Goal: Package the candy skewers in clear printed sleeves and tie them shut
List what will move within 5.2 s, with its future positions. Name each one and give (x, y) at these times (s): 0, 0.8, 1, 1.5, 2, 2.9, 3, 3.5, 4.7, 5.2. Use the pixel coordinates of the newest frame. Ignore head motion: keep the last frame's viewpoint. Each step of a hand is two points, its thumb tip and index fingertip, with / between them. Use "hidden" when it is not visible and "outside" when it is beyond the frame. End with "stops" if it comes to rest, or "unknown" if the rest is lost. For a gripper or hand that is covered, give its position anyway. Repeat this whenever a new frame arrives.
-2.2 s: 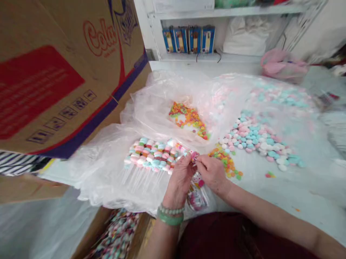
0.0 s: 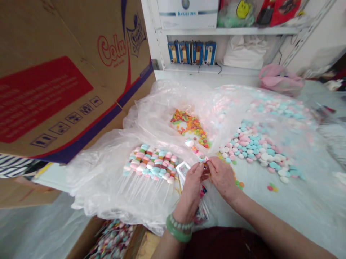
sleeved candy skewer: (196, 151) (196, 152) (200, 154) (212, 170) (195, 177) (171, 169) (177, 167) (198, 169) (200, 166) (204, 164)
gold twist tie: hidden hidden hidden hidden hidden (194, 180) (198, 177) (202, 184) (201, 186) (200, 178)
left hand: (206, 164)/(209, 167) (204, 165)/(204, 170) (202, 168)/(204, 175) (216, 187)/(217, 191) (187, 194)/(191, 199) (174, 185)/(176, 193) (178, 183)/(180, 191) (194, 186)/(195, 194) (197, 180)/(197, 188) (204, 180)/(203, 189)
right hand: (209, 161)/(206, 165) (209, 175)/(201, 168) (216, 168)/(212, 163) (208, 171)/(207, 174) (193, 177)/(191, 179) (199, 178)/(198, 182) (202, 178)/(202, 181) (206, 187)/(207, 188) (205, 189)/(205, 191) (204, 180)/(199, 181)

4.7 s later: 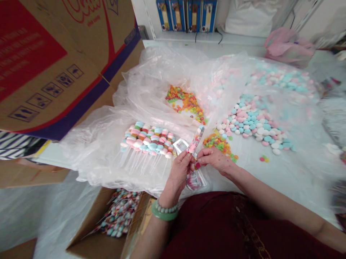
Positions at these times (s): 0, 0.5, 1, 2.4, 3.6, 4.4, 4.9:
sleeved candy skewer: (196, 140) (199, 139) (200, 139) (222, 166) (197, 128) (202, 148) (186, 163)
gold twist tie: (196, 158) (195, 151) (193, 152) hidden hidden hidden hidden
left hand: (193, 153)/(193, 160) (199, 153)/(198, 161) (197, 153)/(197, 162) (205, 173)/(196, 181) (194, 138)/(193, 134) (209, 155)/(201, 140) (179, 161)/(177, 154)
right hand: (200, 161)/(200, 163) (200, 153)/(194, 154) (198, 154)/(194, 153) (208, 171)/(204, 176) (198, 141)/(202, 142) unknown

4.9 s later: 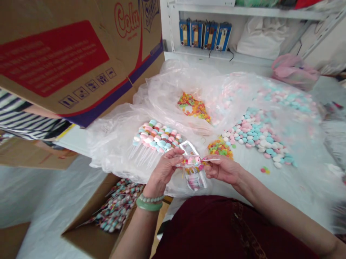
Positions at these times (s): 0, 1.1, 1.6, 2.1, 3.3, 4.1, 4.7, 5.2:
sleeved candy skewer: (191, 161) (174, 188) hidden hidden hidden hidden hidden hidden
pastel marshmallow candy skewer: (177, 141) (177, 141) (177, 141) (177, 141) (175, 143) (174, 141) (190, 137) (194, 150)
clear printed sleeve: hidden (192, 158) (192, 158) (192, 158) (162, 177) (160, 171) (190, 158) (177, 147)
left hand: (186, 158)/(184, 153) (159, 182)/(165, 180) unknown
right hand: (207, 160)/(208, 163) (187, 190)/(195, 195) (161, 220)/(157, 224) (203, 162)/(203, 161) (170, 157)/(171, 162) (175, 158)/(179, 165) (200, 148)/(201, 156) (210, 158)/(205, 159)

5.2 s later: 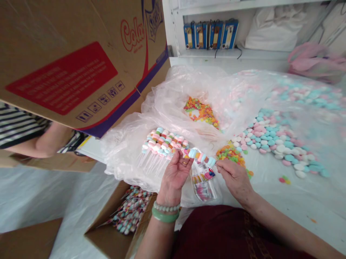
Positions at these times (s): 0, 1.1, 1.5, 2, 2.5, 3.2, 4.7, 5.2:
pastel marshmallow candy skewer: (202, 157) (196, 164) (196, 163) (194, 161) (193, 163) (194, 164) (198, 164) (195, 164)
left hand: (178, 152)/(180, 152) (187, 155)/(189, 154) (189, 154)/(190, 155) (188, 154)/(191, 154) (181, 151)/(183, 151) (186, 154)/(186, 153) (188, 155)/(187, 155) (188, 154)/(188, 156)
right hand: (219, 167)/(214, 168) (206, 178)/(208, 180) (205, 175)/(205, 177) (205, 173)/(205, 178) (207, 174)/(208, 176) (207, 173)/(208, 176) (212, 175)/(213, 175) (206, 175)/(209, 178)

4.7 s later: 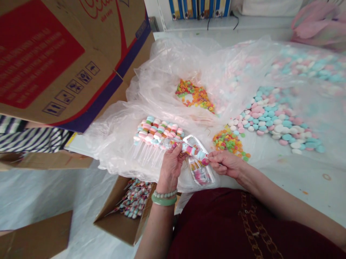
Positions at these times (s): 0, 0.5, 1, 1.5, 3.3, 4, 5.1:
pastel marshmallow candy skewer: (194, 152) (191, 151) (192, 150) (192, 152) (187, 138) stops
clear printed sleeve: (178, 146) (176, 142) (177, 144) (181, 146) (191, 141) (190, 144) (188, 142)
left hand: (182, 144)/(181, 144) (182, 143)/(182, 144) (181, 142)/(183, 142) (188, 143)/(189, 144) (200, 143)/(199, 145) (200, 146)/(200, 150) (195, 148)/(194, 154)
right hand: (208, 161)/(209, 161) (202, 162)/(205, 165) (204, 161)/(205, 162) (203, 162)/(206, 166) (204, 154)/(205, 161) (203, 160)/(199, 160) (209, 129)/(205, 129)

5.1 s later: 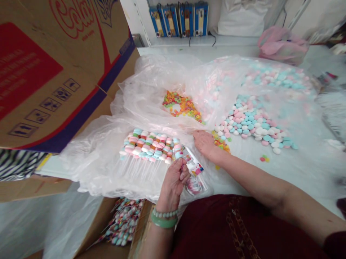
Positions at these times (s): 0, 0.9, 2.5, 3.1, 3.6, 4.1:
pastel marshmallow candy skewer: (178, 150) (186, 147) hidden hidden (191, 175) (169, 187)
clear printed sleeve: (178, 153) (187, 151) hidden hidden (193, 174) (171, 182)
gold twist tie: hidden (197, 165) hidden hidden hidden (177, 179)
left hand: (185, 158)/(185, 164) (194, 158)/(193, 164) unknown
right hand: (199, 137)/(195, 137) (202, 168)/(202, 166) unknown

